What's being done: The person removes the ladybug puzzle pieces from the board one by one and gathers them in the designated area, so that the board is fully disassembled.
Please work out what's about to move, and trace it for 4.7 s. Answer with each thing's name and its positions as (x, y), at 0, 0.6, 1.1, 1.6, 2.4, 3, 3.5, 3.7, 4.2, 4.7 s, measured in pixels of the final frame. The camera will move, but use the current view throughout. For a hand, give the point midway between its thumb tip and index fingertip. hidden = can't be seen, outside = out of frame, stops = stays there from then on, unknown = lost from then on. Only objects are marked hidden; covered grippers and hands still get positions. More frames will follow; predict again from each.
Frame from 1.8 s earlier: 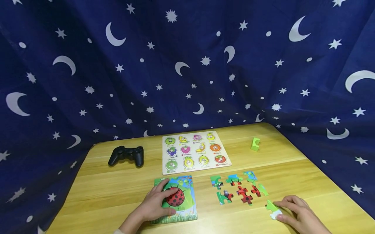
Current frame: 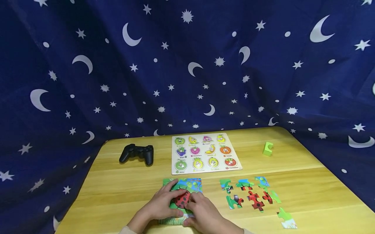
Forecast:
grass edge puzzle piece with ladybug legs: (180, 219) (180, 219) (180, 219) (180, 219) (182, 217) (182, 216) (183, 212) (195, 203) (253, 206) (296, 207)
left hand: (189, 206) (180, 206) stops
right hand: (186, 220) (189, 218) (191, 221) (190, 221) (192, 226) (189, 222) (190, 215) (202, 208) (263, 210) (308, 214)

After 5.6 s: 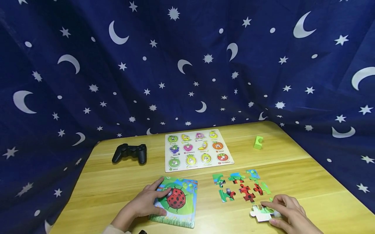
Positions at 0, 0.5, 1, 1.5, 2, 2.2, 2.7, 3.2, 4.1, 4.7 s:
right hand: (270, 216) (266, 214) (265, 214) (265, 215) (264, 215) (264, 214) (263, 214) (264, 214) (176, 216) (174, 220)

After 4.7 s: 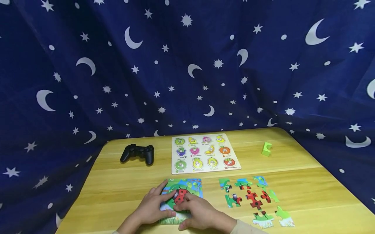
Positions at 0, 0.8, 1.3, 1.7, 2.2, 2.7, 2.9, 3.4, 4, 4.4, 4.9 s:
green and white corner puzzle piece: (168, 216) (168, 216) (168, 212) (168, 211) (168, 209) (213, 197) (250, 197) (240, 217) stops
right hand: (179, 222) (178, 218) (177, 219) (175, 220) (174, 218) (223, 204) (256, 206) (248, 225) (248, 222) (245, 223) (246, 225)

